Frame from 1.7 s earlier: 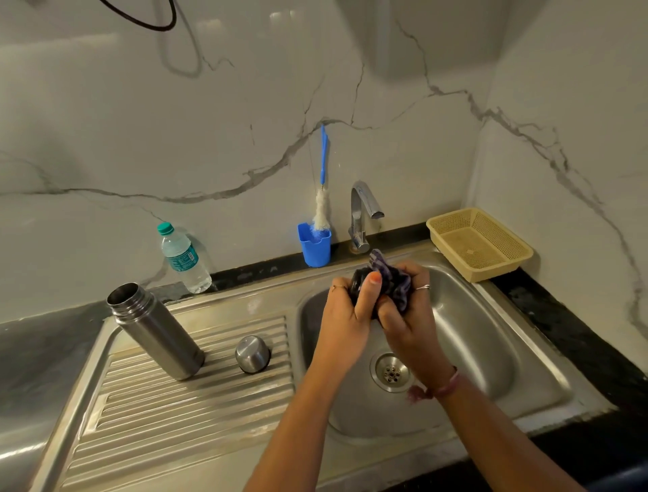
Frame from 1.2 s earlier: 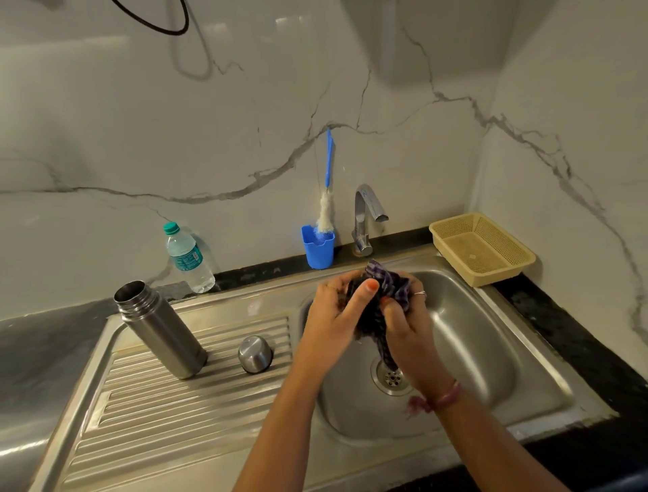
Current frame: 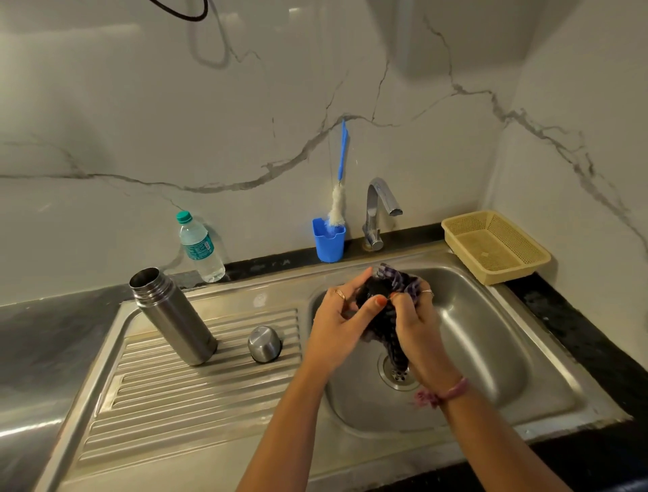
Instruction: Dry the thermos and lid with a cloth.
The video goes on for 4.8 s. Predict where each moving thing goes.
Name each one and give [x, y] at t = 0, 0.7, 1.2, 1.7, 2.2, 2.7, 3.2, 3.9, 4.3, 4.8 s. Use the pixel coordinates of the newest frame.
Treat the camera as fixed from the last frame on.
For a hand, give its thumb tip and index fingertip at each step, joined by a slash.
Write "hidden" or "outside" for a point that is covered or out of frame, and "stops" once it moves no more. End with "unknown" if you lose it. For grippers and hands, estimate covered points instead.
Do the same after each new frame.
dark checkered cloth: [390, 302] [377, 351] [353, 343] [343, 343] [350, 349] [355, 353] [364, 356] [438, 328] [456, 310] [439, 296]
black thermos stopper: [371, 296] [332, 321] [270, 366] [233, 388] stops
steel thermos cup lid: [264, 344] [264, 344] [264, 344] [264, 344] [264, 344] [263, 340] [269, 337] [372, 309] [418, 312] [420, 309]
left hand: [387, 297]/[377, 266] [338, 344]/[331, 304] [281, 383]/[262, 351] [249, 400]/[225, 382] [254, 364]/[221, 341] [279, 349]/[246, 328] [281, 341]/[259, 326] [386, 311]/[350, 287] [426, 312]/[401, 291] [408, 297]/[423, 295]
right hand: [392, 299]/[393, 284] [374, 310]/[357, 328] [360, 321]/[343, 320] [361, 323]/[342, 321] [365, 328]/[349, 327] [371, 334]/[354, 333] [380, 337]/[363, 335] [459, 308]/[434, 304] [469, 286]/[444, 290] [435, 302]/[421, 277]

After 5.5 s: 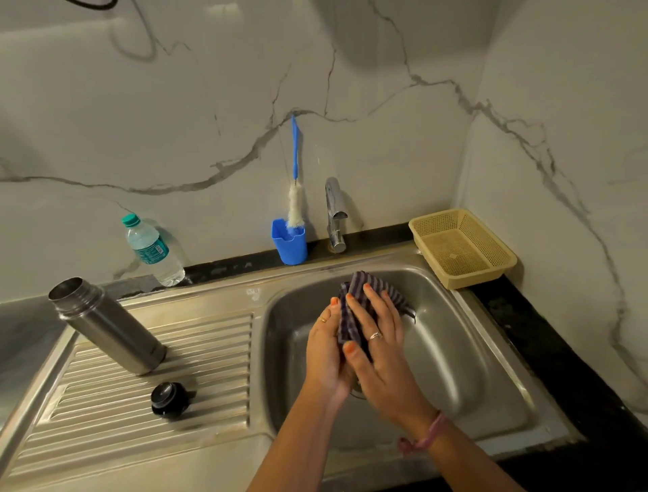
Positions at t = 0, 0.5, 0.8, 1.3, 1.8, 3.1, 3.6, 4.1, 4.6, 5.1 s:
dark checkered cloth: [362, 302] [360, 305] [356, 303] [343, 296] [347, 292] [340, 336] [347, 355] [331, 295] [347, 342] [345, 347]
steel thermos cup lid: hidden hidden hidden hidden hidden [325, 313] [329, 319] [330, 328] [329, 314] [329, 314]
left hand: [345, 302]/[360, 296] [351, 311]/[370, 311] [348, 311]/[367, 316] [345, 318]/[360, 318] [338, 310]/[352, 315] [309, 301]/[322, 314] [309, 310]/[324, 316] [331, 313]/[337, 317] [325, 314]/[330, 292] [324, 317]/[330, 289]
right hand: [348, 336]/[347, 296] [360, 316]/[357, 295] [360, 308]/[354, 298] [343, 311]/[344, 291] [343, 299]/[346, 281] [345, 280]/[327, 294] [341, 288]/[338, 306] [342, 286]/[329, 289] [345, 283]/[332, 300] [342, 286]/[333, 301]

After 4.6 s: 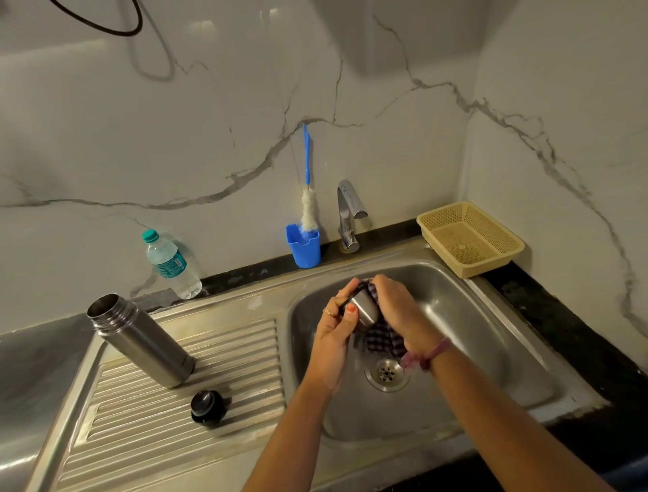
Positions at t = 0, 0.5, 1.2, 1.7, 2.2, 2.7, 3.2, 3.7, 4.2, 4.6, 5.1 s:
dark checkered cloth: [383, 333] [383, 337] [371, 271] [370, 264] [389, 319] [385, 258] [378, 254] [399, 314] [387, 263] [399, 279] [378, 293]
steel thermos cup lid: [362, 307] [367, 306] [364, 290] [362, 278] [373, 291] [375, 282] [376, 273] [387, 292] [376, 291] [388, 301] [384, 314]
left hand: [360, 307]/[360, 287] [364, 309]/[366, 283] [364, 284]/[382, 289] [368, 287]/[384, 287] [369, 288]/[380, 277] [381, 266]/[388, 285] [367, 270]/[383, 282] [380, 292]/[386, 292] [370, 290]/[385, 291] [378, 298]/[393, 301] [381, 302]/[402, 316]
right hand: [375, 277]/[365, 294] [372, 280]/[368, 295] [375, 283]/[374, 260] [372, 270]/[369, 258] [386, 258]/[373, 275] [396, 254]/[378, 259] [383, 252]/[377, 248] [397, 253]/[387, 270] [400, 270]/[387, 251] [409, 281]/[390, 263] [393, 303]/[380, 282]

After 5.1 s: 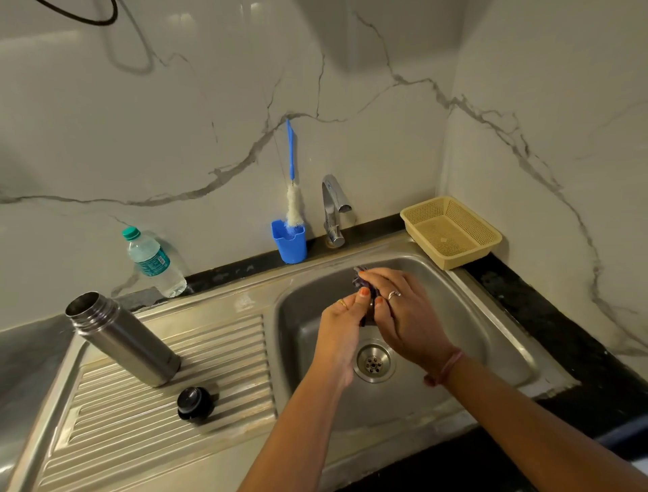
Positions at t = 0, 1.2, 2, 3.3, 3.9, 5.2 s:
dark checkered cloth: [362, 284] [363, 270] [361, 338] [340, 353] [329, 352] [282, 372]
steel thermos cup lid: [369, 304] [359, 285] [344, 293] [225, 340] hidden [219, 344]
left hand: [365, 292]/[386, 306] [359, 293]/[377, 289] [343, 309]/[351, 300] [243, 350]/[212, 335] [245, 336]/[204, 314] [284, 353]/[310, 352]
right hand: [377, 293]/[364, 274] [371, 276]/[362, 261] [367, 294]/[354, 295] [361, 321]/[345, 328] [352, 326]/[334, 330] [294, 339]/[305, 344]

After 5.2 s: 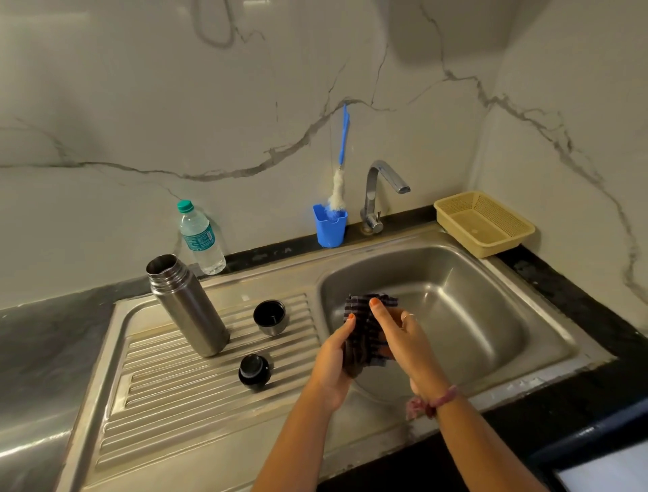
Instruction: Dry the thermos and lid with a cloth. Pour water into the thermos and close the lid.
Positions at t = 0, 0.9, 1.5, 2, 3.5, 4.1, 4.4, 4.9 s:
dark checkered cloth: [367, 331] [429, 312] [496, 242] [482, 218] [473, 218] stops
left hand: [355, 319]/[375, 320] [395, 293]/[404, 281] [465, 216]/[473, 210] [463, 203]/[475, 191] [443, 246]/[447, 240] [324, 316]/[329, 303] [268, 340]/[275, 327] [162, 312]/[162, 301]
right hand: [372, 303]/[373, 312] [477, 316]/[490, 303] [538, 250]/[537, 245] [513, 225]/[516, 225] [484, 249]/[481, 249] [372, 309]/[370, 308] [328, 320]/[325, 319] [298, 311]/[295, 311]

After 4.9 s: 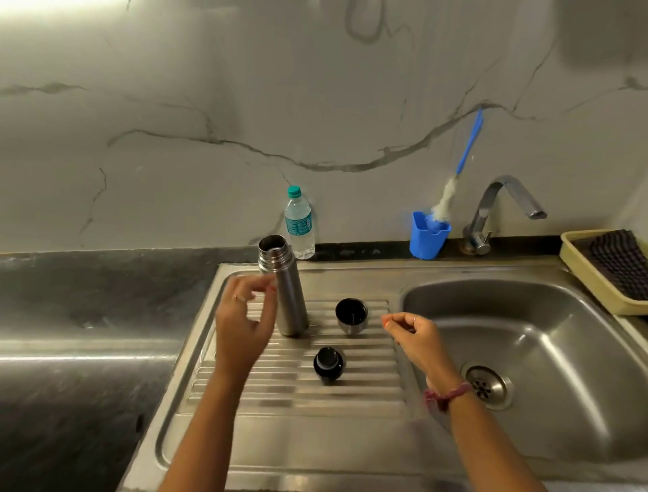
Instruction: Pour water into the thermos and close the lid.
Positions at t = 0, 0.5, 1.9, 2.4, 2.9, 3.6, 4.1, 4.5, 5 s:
clear plastic water bottle with teal label: [300, 224] [300, 224] [343, 216] [423, 307] [428, 316] [429, 333] [447, 333] stops
teal bottle cap: [294, 191] [294, 191] [337, 145] [436, 244] [444, 263] [446, 270] [366, 389] [359, 435] [362, 442]
left hand: [270, 289]/[270, 278] [289, 195]/[292, 170] [343, 157]/[342, 130] [431, 252]/[443, 223] [462, 261]/[430, 245] [445, 275]/[433, 240] [381, 400]/[367, 371] [377, 447]/[362, 404] [342, 369]/[328, 357]
right hand: [385, 319]/[382, 318] [357, 244]/[356, 239] [353, 246]/[373, 204] [410, 322]/[409, 289] [407, 327]/[427, 289] [412, 346]/[430, 309] [428, 342]/[439, 314] stops

